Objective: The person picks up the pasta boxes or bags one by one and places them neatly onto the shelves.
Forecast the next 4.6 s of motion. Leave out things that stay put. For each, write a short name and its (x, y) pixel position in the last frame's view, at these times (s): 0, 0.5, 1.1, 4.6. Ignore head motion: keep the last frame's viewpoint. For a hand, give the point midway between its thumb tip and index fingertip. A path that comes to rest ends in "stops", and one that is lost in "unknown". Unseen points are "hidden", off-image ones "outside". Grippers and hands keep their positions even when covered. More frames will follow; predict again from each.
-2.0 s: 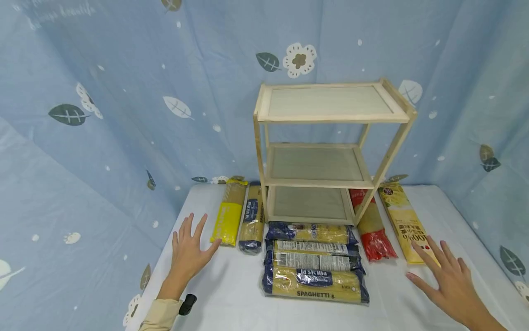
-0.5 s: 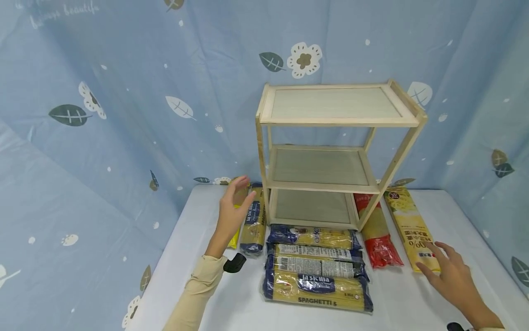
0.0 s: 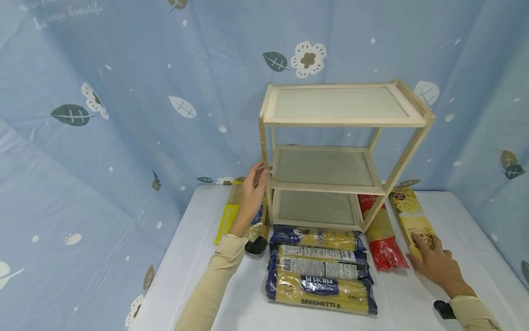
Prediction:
large pale yellow pasta bag: (414, 226) (414, 224) (416, 227) (444, 106)
right hand: (412, 247) (417, 248) (432, 248) (494, 94)

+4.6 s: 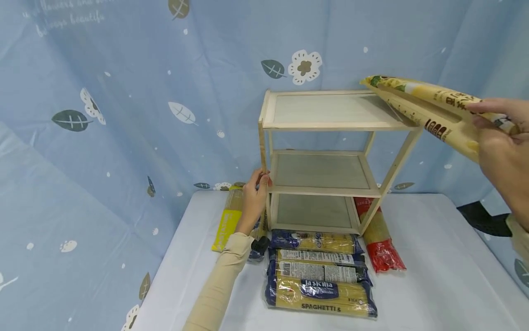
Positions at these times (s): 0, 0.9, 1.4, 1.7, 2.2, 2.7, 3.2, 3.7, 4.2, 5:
large pale yellow pasta bag: (434, 110) (373, 102) (370, 104) (374, 107) (379, 112) (383, 113) stops
right hand: (479, 99) (389, 105) (373, 116) (380, 121) (402, 139) (414, 158) (428, 178) (411, 211) (398, 232) (377, 249)

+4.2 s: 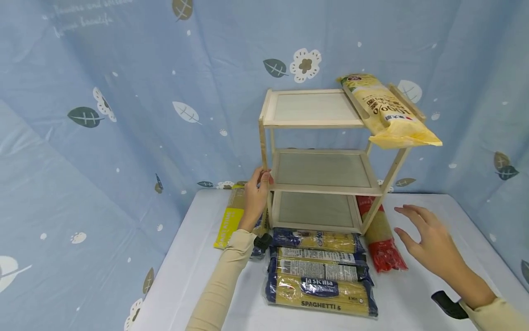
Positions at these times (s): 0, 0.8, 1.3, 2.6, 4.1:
red-ended spaghetti bag: (380, 233) (378, 231) (377, 228) (389, 233) (485, 173)
right hand: (399, 223) (379, 243) (372, 246) (400, 251) (504, 180)

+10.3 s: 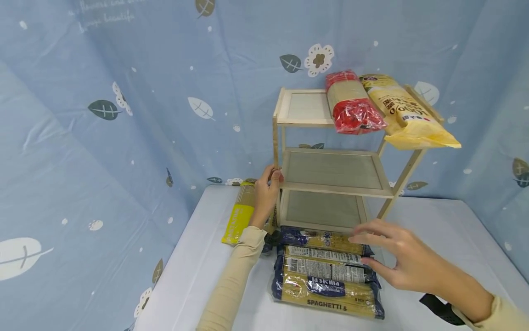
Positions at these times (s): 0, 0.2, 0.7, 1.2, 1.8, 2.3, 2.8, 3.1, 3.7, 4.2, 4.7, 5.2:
blue-ended La Sicilia spaghetti bag: (326, 294) (326, 294) (326, 294) (326, 294) (326, 290) (326, 293) (324, 294) (327, 296) (333, 292) (330, 275) (336, 249) (341, 221)
right hand: (353, 255) (350, 262) (338, 285) (334, 300) (332, 306) (333, 311) (331, 321) (336, 327) (346, 315) (354, 294) (370, 271) (381, 247)

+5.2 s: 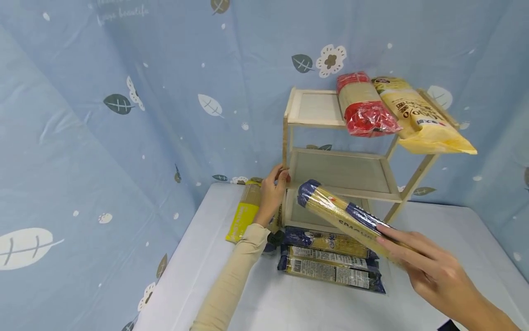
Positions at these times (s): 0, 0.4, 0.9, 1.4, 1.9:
blue-ended La Sicilia spaghetti bag: (355, 223) (356, 193) (348, 149) (346, 110) (336, 87)
right hand: (391, 251) (392, 222) (380, 172) (370, 116) (351, 75)

